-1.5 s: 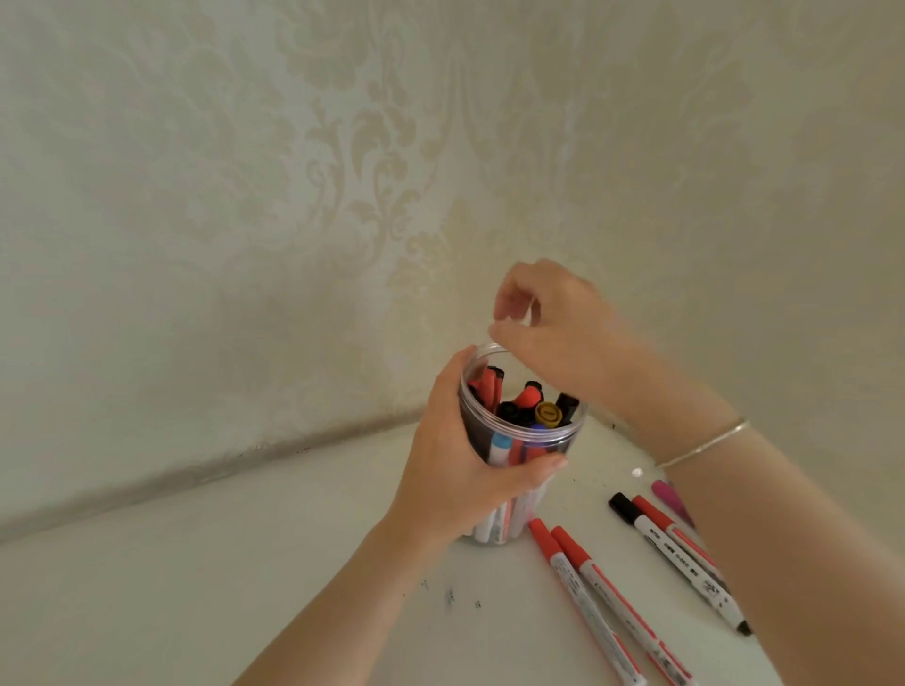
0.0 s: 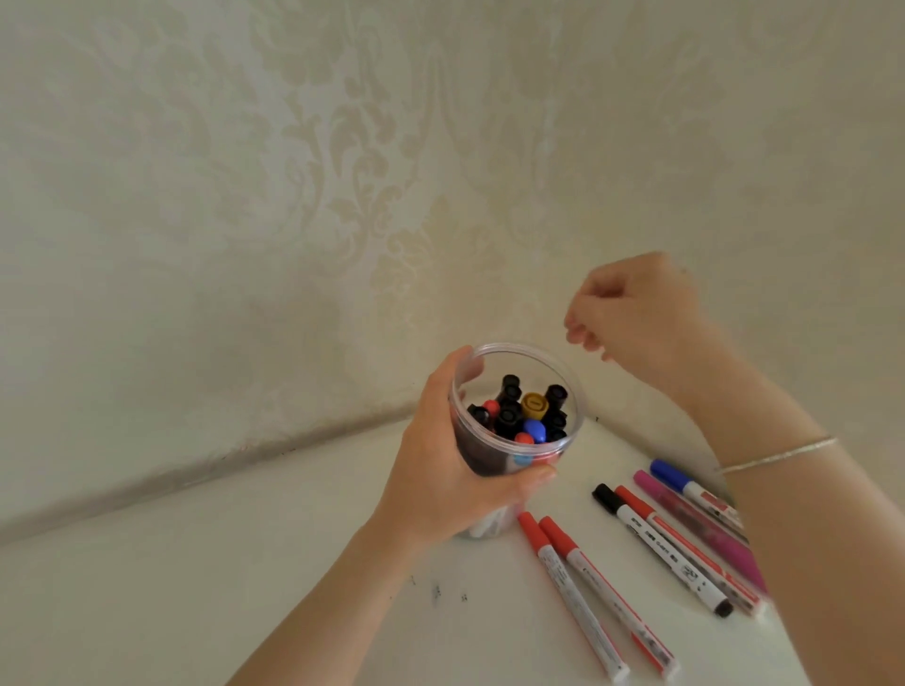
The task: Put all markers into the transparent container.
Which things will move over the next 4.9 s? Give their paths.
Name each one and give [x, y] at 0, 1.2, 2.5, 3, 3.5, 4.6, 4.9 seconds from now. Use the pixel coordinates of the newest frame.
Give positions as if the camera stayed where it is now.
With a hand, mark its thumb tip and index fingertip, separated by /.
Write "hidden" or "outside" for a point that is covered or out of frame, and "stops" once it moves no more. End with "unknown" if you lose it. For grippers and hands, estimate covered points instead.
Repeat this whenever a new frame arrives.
transparent plastic container: [509, 438] [520, 448] [535, 446] [519, 455] [541, 454] [600, 444] [602, 444]
pair of red-capped markers: [594, 595] [541, 300] [532, 388] stops
pink marker: [701, 529] [701, 529] [701, 529] [701, 529] [701, 529] [701, 529] [836, 566]
blue-capped white marker: [699, 495] [699, 495] [699, 495] [699, 495] [699, 495] [699, 495] [679, 494]
left hand: [548, 471]/[476, 351] [555, 479]/[489, 356] [569, 490]/[517, 360] [579, 487]/[508, 351] [596, 489]/[534, 353] [642, 500]/[578, 359] [653, 497]/[587, 356]
right hand: [585, 311]/[564, 323] [522, 298]/[537, 289] [535, 254]/[557, 298] [505, 367]/[515, 363] [544, 381]/[515, 369] [686, 519]/[686, 502] [678, 530]/[672, 514]

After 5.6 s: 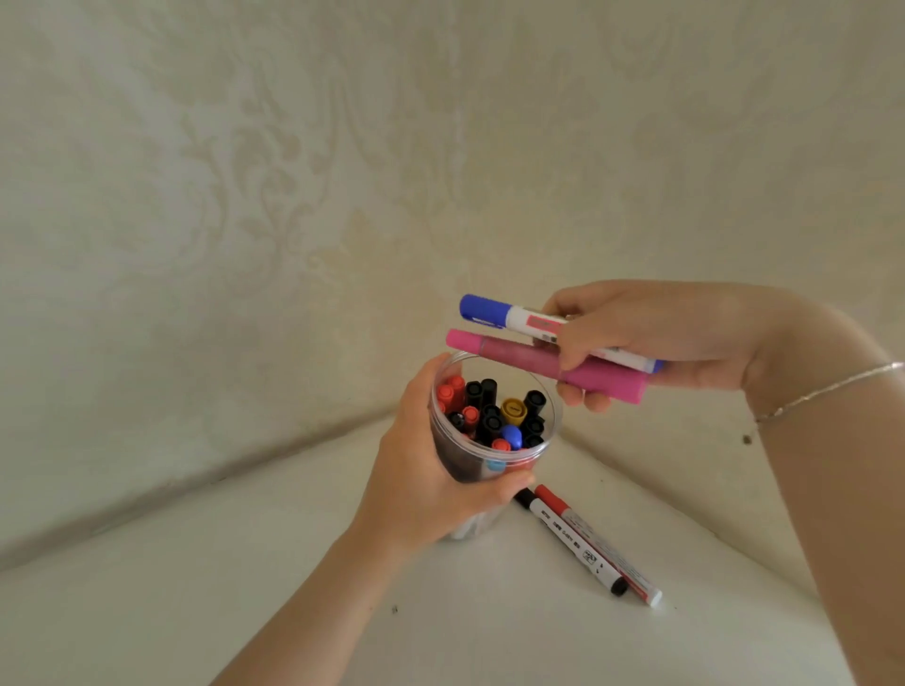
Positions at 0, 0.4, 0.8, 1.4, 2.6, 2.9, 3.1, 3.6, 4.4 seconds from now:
transparent plastic container: [489, 438] [488, 436] [489, 436] [490, 435] [451, 428] [434, 424] [440, 427] [446, 441] [470, 431]
pink marker: [549, 365] [562, 336] [537, 358] [518, 357] [443, 333] [416, 343] [423, 345] [435, 359] [449, 374]
blue-capped white marker: [559, 332] [566, 287] [519, 288] [468, 260] [415, 246] [387, 288] [401, 284] [402, 299] [427, 313]
left hand: [529, 476]/[463, 356] [528, 472]/[457, 355] [526, 471]/[456, 355] [529, 475]/[460, 355] [496, 471]/[422, 357] [476, 463]/[398, 361] [483, 465]/[405, 356] [502, 467]/[419, 360] [505, 469]/[437, 354]
right hand: [554, 368]/[541, 361] [565, 336]/[572, 309] [511, 347]/[533, 339] [520, 273]/[492, 270] [485, 257]/[458, 260] [439, 294]/[440, 297] [457, 279]/[446, 293] [441, 332]/[434, 322] [420, 339]/[461, 343]

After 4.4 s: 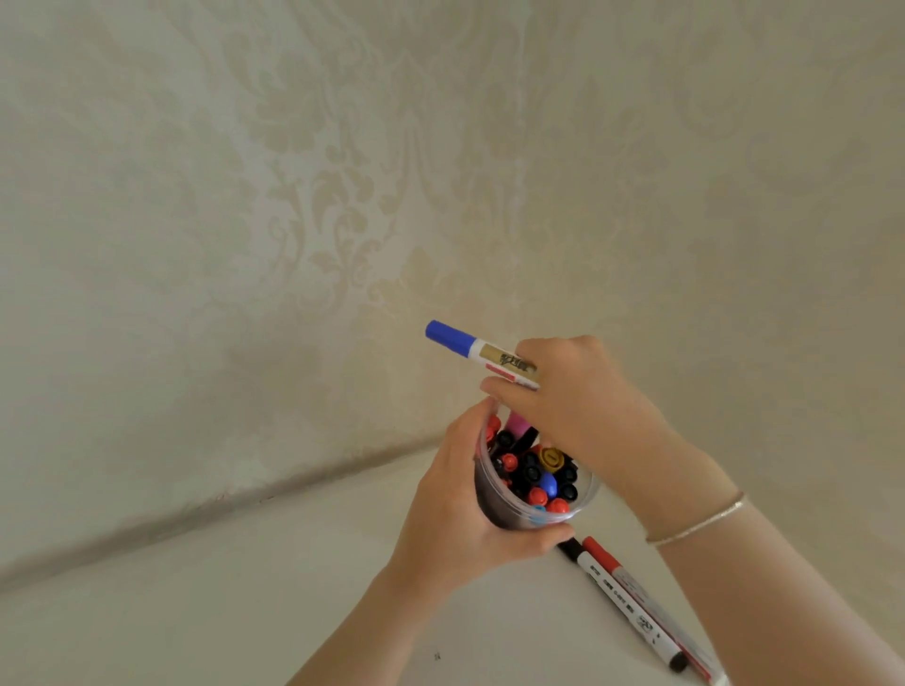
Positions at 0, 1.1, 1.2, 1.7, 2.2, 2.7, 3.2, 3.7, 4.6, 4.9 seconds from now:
transparent plastic container: [527, 478] [538, 478] [537, 482] [512, 478] [501, 487] [494, 500] [488, 495] [464, 458] [457, 484] [455, 489]
pink marker: [518, 423] [527, 423] [526, 424] [487, 424] [487, 424] [487, 424] [487, 424] [487, 424] hidden hidden
blue-capped white marker: [492, 356] [513, 380] [516, 381] [533, 302] [527, 389] [521, 368] [530, 358] [513, 373] [517, 347] [515, 346]
left hand: [562, 521]/[496, 397] [573, 531]/[509, 404] [568, 537]/[508, 408] [544, 530]/[477, 403] [538, 552]/[477, 411] [479, 440]/[501, 446] [518, 450]/[513, 417] [463, 523]/[462, 497] [466, 421]/[486, 423] [463, 411]/[471, 416]
right hand: [484, 381]/[524, 388] [526, 412]/[530, 386] [527, 415]/[536, 383] [497, 319]/[530, 350] [540, 450]/[543, 437] [530, 432]/[534, 419] [523, 423]/[532, 411] [520, 434]/[527, 423] [494, 414]/[525, 398] [495, 411]/[522, 401]

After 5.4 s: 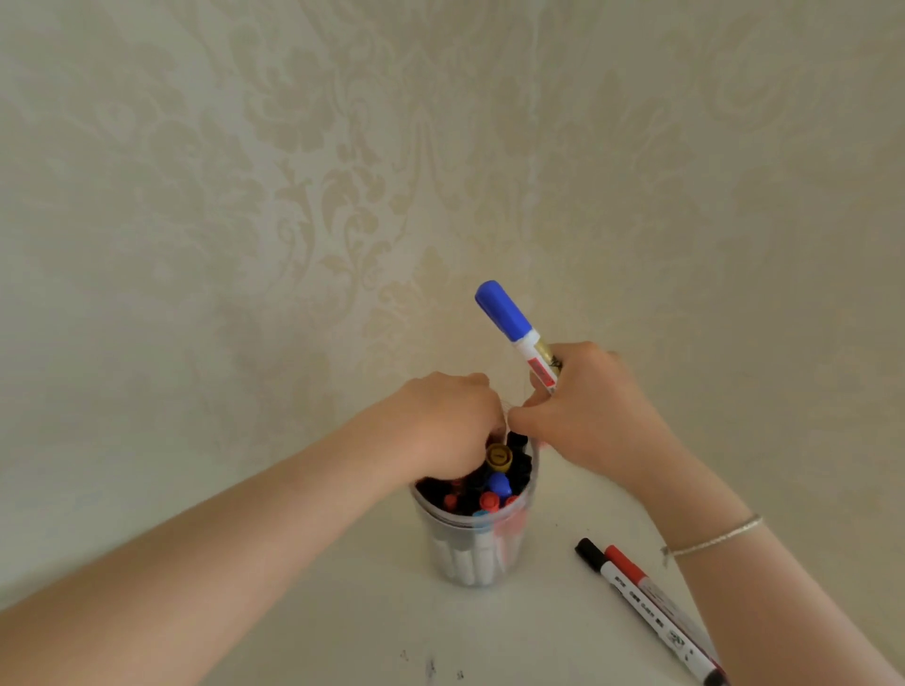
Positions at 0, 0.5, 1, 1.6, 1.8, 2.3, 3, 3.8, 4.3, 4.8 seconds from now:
transparent plastic container: [475, 509] [502, 502] [511, 492] [513, 477] [509, 476] [503, 491] [525, 459] [509, 441] [506, 439] [504, 464]
pink marker: hidden hidden hidden [481, 299] [397, 330] [510, 430] [394, 466] [546, 451] [534, 444] [525, 456]
blue-capped white marker: [530, 348] [550, 357] [552, 371] [584, 369] [583, 369] [596, 399] [597, 425] [579, 405] [569, 398] [560, 405]
left hand: [472, 423]/[494, 423] [495, 419]/[497, 419] [492, 399]/[485, 398] [473, 264]/[464, 266] [450, 270]/[450, 260] [495, 417]/[519, 416] [543, 472]/[526, 454] [548, 462]/[532, 457] [539, 446]/[525, 420] [503, 477]/[530, 488]
right hand: [509, 411]/[542, 396] [538, 395]/[557, 396] [556, 396]/[573, 408] [567, 393]/[592, 412] [559, 395]/[581, 411] [551, 400]/[570, 413] [557, 426]/[571, 440] [555, 419]/[570, 431] [556, 416]/[573, 429] [547, 421]/[569, 436]

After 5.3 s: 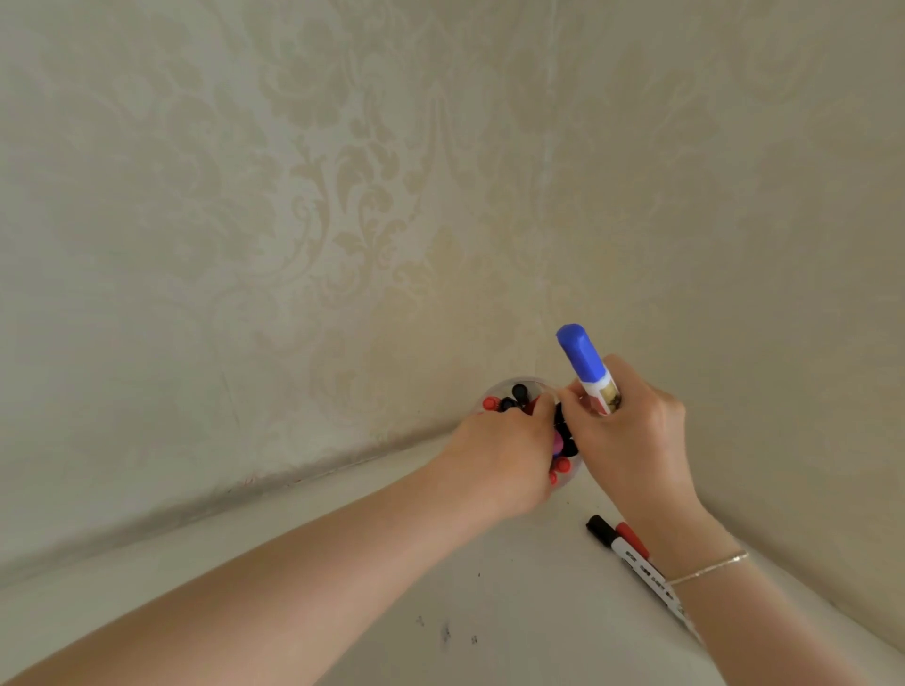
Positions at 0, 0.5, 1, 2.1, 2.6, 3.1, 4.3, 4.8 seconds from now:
pink marker: [556, 443] [425, 469] [551, 424] [485, 346] [494, 370] [496, 361] [507, 358] [643, 334]
blue-capped white marker: [595, 380] [600, 375] [577, 375] [598, 347] [594, 339] [567, 346] [540, 390] [540, 390]
left hand: [572, 440]/[554, 398] [555, 432]/[547, 394] [539, 449]/[548, 436] [493, 355]/[498, 348] [504, 387]/[493, 389] [515, 370]/[497, 383] [528, 371]/[513, 379] [517, 374]/[525, 366]
right hand: [577, 397]/[594, 407] [583, 394]/[598, 405] [578, 397]/[593, 406] [595, 382]/[607, 389] [562, 369]/[608, 384] [552, 370]/[553, 339] [511, 346]/[509, 339] [697, 261]/[676, 221]

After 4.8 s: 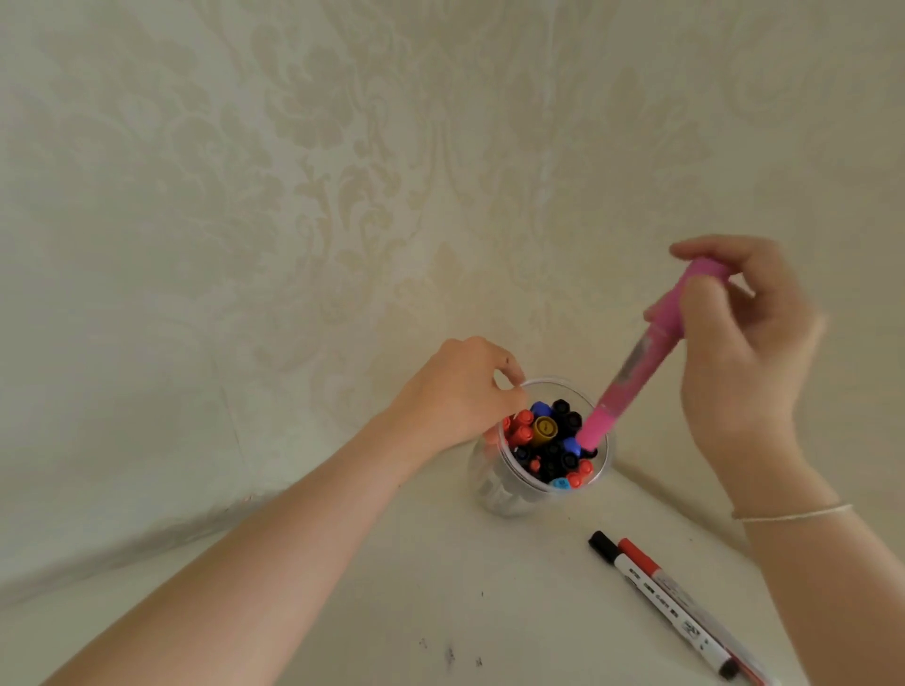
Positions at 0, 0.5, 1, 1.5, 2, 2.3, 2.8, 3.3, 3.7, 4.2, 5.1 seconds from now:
transparent plastic container: [543, 448] [536, 450] [534, 445] [541, 445] [535, 441] [532, 441] [524, 446] [529, 443] [531, 447] [533, 451] [517, 448]
pink marker: [648, 354] [557, 378] [527, 395] stops
black-capped white marker: [663, 604] [663, 604] [663, 604] [651, 596] [640, 508] [623, 347] [542, 383] [548, 388] [540, 384] [534, 400] [555, 417]
left hand: [520, 391]/[528, 382] [532, 385]/[533, 388] [534, 387]/[529, 386] [522, 390]/[534, 383] [520, 388]/[529, 381] [513, 384]/[526, 380] [515, 381]/[519, 379] [525, 380]/[526, 380] [524, 381]/[527, 378] [529, 383]/[538, 400] [534, 381]/[536, 387]
right hand: [699, 282]/[677, 244] [587, 358]/[573, 339] [572, 382]/[558, 386] [599, 548]/[616, 532] [612, 459]/[617, 451] [620, 296]/[659, 245] [527, 368]/[543, 329] [559, 373]/[566, 340] [539, 370]/[556, 346] [540, 407]/[538, 405] [532, 435]/[520, 423]

